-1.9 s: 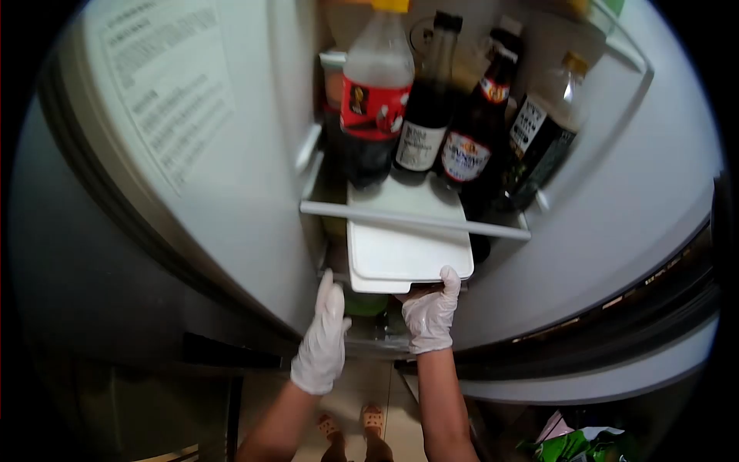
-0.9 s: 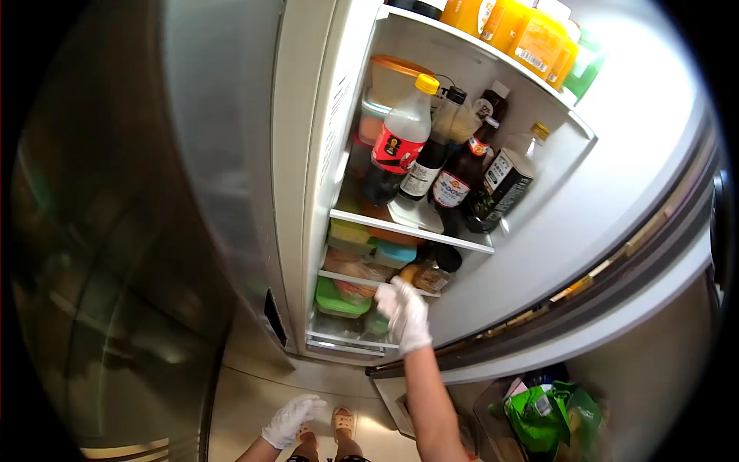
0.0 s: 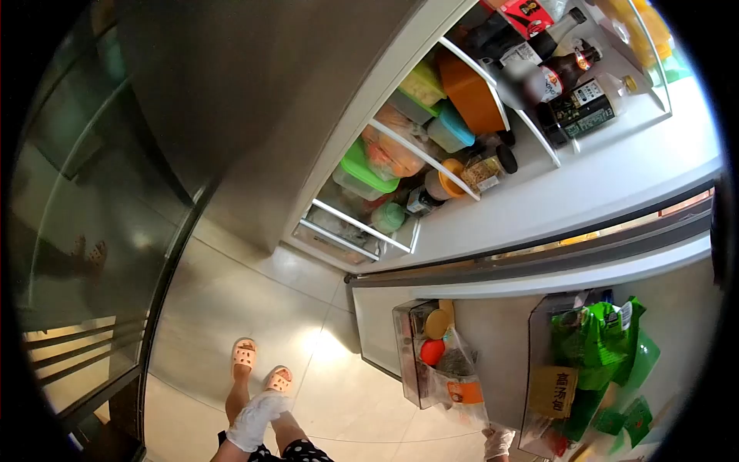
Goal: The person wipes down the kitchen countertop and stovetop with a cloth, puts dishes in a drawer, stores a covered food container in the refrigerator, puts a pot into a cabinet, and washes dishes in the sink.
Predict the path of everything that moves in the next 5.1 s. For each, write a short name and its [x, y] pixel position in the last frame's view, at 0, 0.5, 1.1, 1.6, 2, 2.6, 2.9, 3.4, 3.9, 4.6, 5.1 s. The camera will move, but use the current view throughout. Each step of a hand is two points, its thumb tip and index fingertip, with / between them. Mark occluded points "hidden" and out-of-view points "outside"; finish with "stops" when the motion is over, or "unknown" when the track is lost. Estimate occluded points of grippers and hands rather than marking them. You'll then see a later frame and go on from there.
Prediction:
grey refrigerator door: [554, 341] [581, 344] [638, 208] [592, 138] [559, 112] [516, 78] [516, 78] hidden hidden hidden hidden
left hand: [274, 405]/[283, 401] [248, 417]/[258, 404] [167, 426]/[188, 415] [131, 408]/[158, 399] [150, 413]/[174, 403] [351, 434]/[363, 427] [503, 448]/[497, 447] [547, 419]/[541, 419] unknown
right hand: [496, 421]/[503, 415] [458, 454]/[462, 445] [417, 444]/[419, 433] [400, 300]/[401, 275] [527, 261]/[528, 210] outside outside outside unknown

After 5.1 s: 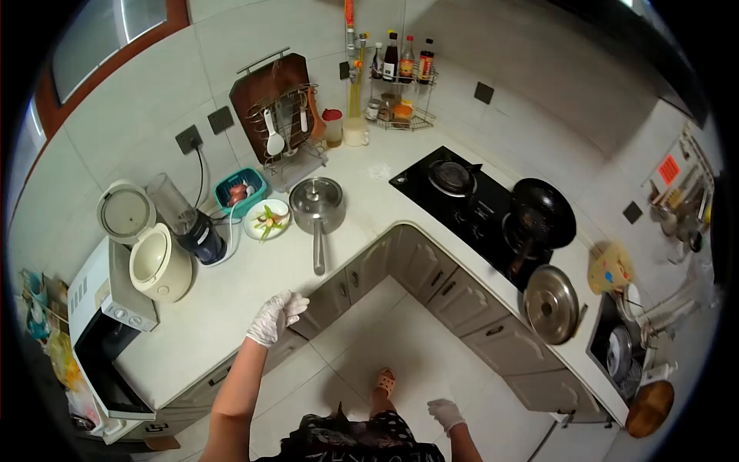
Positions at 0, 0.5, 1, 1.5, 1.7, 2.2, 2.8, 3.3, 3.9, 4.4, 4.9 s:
steel saucepan with lid: [318, 206] [317, 205] [312, 213] [366, 284] [381, 290] [364, 272] [359, 261] hidden hidden hidden hidden
grey-brown cabinet door: [369, 268] [369, 268] [372, 273] [405, 275] [413, 269] [422, 254] [422, 254] [422, 254] [418, 264] [357, 246] hidden
left hand: [288, 292]/[299, 296] [325, 215]/[333, 222] [321, 229]/[331, 228] [379, 295]/[381, 297] [392, 301]/[393, 305] [376, 283]/[378, 285] [367, 269]/[367, 273] [375, 295]/[373, 294] [360, 309]/[361, 311] [301, 292]/[304, 297] [271, 230]/[273, 231]
right hand: [429, 407]/[427, 403] [361, 292]/[364, 285] [356, 287]/[359, 282] [410, 301]/[417, 295] [425, 290]/[425, 287] [381, 305]/[379, 305] [366, 284]/[368, 285] [343, 284]/[343, 283] [431, 294]/[435, 289] [373, 254]/[367, 249] [376, 176]/[378, 168]

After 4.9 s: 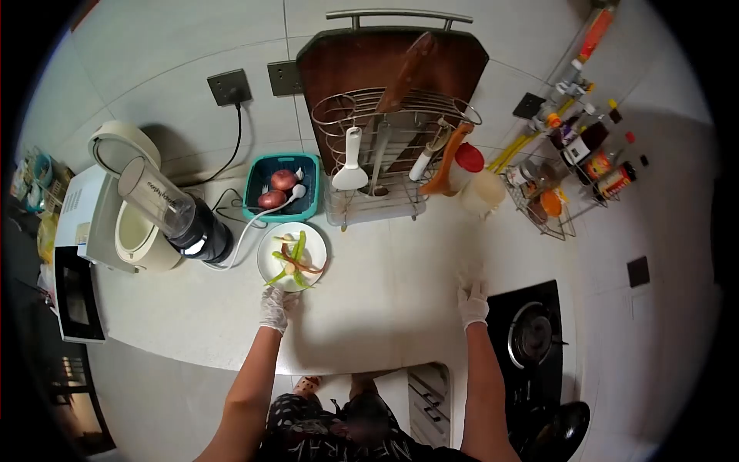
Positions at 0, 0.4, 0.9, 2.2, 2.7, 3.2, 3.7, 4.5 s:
white plate of peppers and garlic: [291, 256] [282, 273] [240, 335] [175, 370] [223, 315] [238, 305] [246, 290] [246, 290]
white wiping cloth: [470, 275] [399, 231] [366, 218] [203, 342] [406, 346] [476, 363] [495, 319] [410, 372]
left hand: [282, 285]/[286, 282] [277, 298]/[272, 289] [233, 364]/[229, 354] [176, 400]/[174, 392] [206, 341]/[208, 331] [223, 330]/[226, 319] [365, 362]/[366, 359] [328, 359]/[331, 356]
right hand: [463, 291]/[473, 278] [389, 236]/[394, 223] [359, 222]/[358, 213] [204, 346]/[200, 330] [380, 344]/[384, 330] [496, 358]/[485, 357] [481, 326]/[500, 314] [409, 385]/[405, 378]

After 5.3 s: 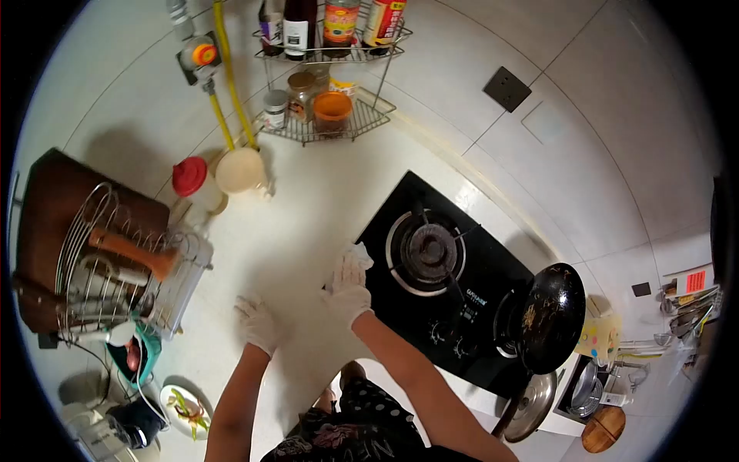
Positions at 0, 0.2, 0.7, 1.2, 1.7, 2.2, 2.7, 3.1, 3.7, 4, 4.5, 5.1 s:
white wiping cloth: [353, 261] [386, 197] [403, 167] [448, 202] [459, 205] [471, 213] [457, 210] [415, 294] [439, 193] [490, 248] [397, 304] [385, 307]
black burner grate: [430, 249] [430, 249] [430, 249] [430, 249] [429, 249] [396, 261] [295, 294] [287, 312] [289, 310] [306, 302] [286, 328] [283, 340]
left hand: [286, 326]/[254, 294] [286, 327]/[252, 294] [282, 332]/[254, 301] [285, 331]/[256, 297] [424, 248]/[412, 241] [393, 276]/[387, 273] [290, 318]/[294, 344] [275, 336]/[281, 362] [279, 345]/[280, 341] [297, 329]/[299, 357] [273, 356]/[273, 380] [273, 370]/[271, 391]
right hand: [330, 282]/[345, 256] [361, 208]/[381, 191] [405, 181]/[396, 163] [470, 229]/[450, 219] [465, 229]/[456, 210] [467, 235]/[466, 216] [460, 239]/[450, 220] [377, 315]/[397, 297] [441, 204]/[447, 191] [480, 261]/[491, 246] [376, 323]/[392, 304] [378, 324]/[382, 304]

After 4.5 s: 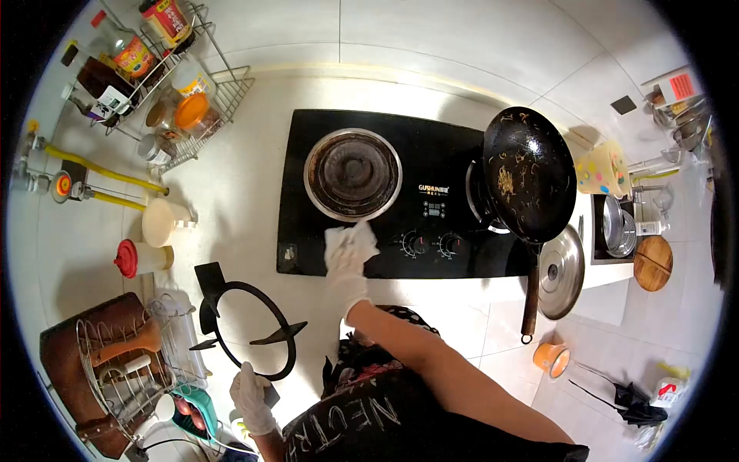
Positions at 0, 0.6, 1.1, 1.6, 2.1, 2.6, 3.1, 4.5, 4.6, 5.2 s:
white wiping cloth: [350, 243] [327, 257] [408, 174] [427, 112] [334, 85] [435, 99] [437, 158] [503, 276] [494, 280] [574, 339]
black burner grate: [251, 330] [254, 342] [284, 255] [338, 179] [344, 170] [350, 169] [356, 174] stops
left hand: [245, 363]/[260, 383] [251, 375]/[265, 392] [273, 284]/[280, 308] [321, 205]/[319, 212] [323, 192]/[314, 201] [337, 182]/[326, 187] [310, 186]/[310, 180] [362, 346]/[357, 342] [388, 345]/[384, 343] [523, 380]/[525, 375]
right hand: [340, 272]/[344, 246] [330, 278]/[323, 257] [390, 187]/[410, 163] [409, 132]/[428, 105] [334, 101]/[320, 89] [438, 104]/[433, 93] [434, 173]/[432, 154] [501, 279]/[508, 263] [489, 285]/[500, 269] [580, 335]/[571, 333]

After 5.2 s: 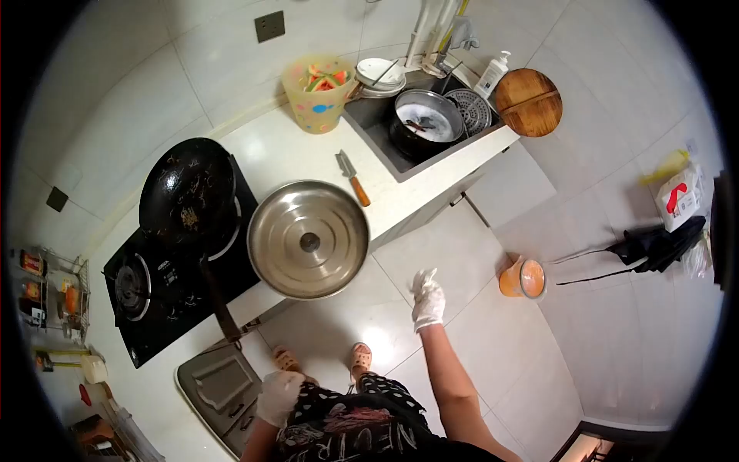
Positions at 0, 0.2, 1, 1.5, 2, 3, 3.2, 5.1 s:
white wiping cloth: [425, 282] [434, 215] [443, 155] [383, 169] [327, 145] [443, 126] [432, 129] [432, 103]
small knife with wooden handle: [352, 178] [352, 178] [351, 176] [337, 148] [362, 166] [343, 174] stops
left hand: [300, 386]/[300, 379] [354, 357]/[355, 352] [377, 171]/[368, 171] [365, 142]/[355, 141] [384, 156]/[376, 156] [402, 142]/[392, 138] [430, 127]/[423, 123] [437, 105]/[434, 107]
right hand: [427, 272]/[416, 277] [432, 215]/[429, 211] [442, 166]/[439, 154] [384, 177]/[367, 178] [338, 156]/[326, 149] [441, 124]/[439, 127] [434, 132]/[434, 132] [431, 100]/[430, 102]

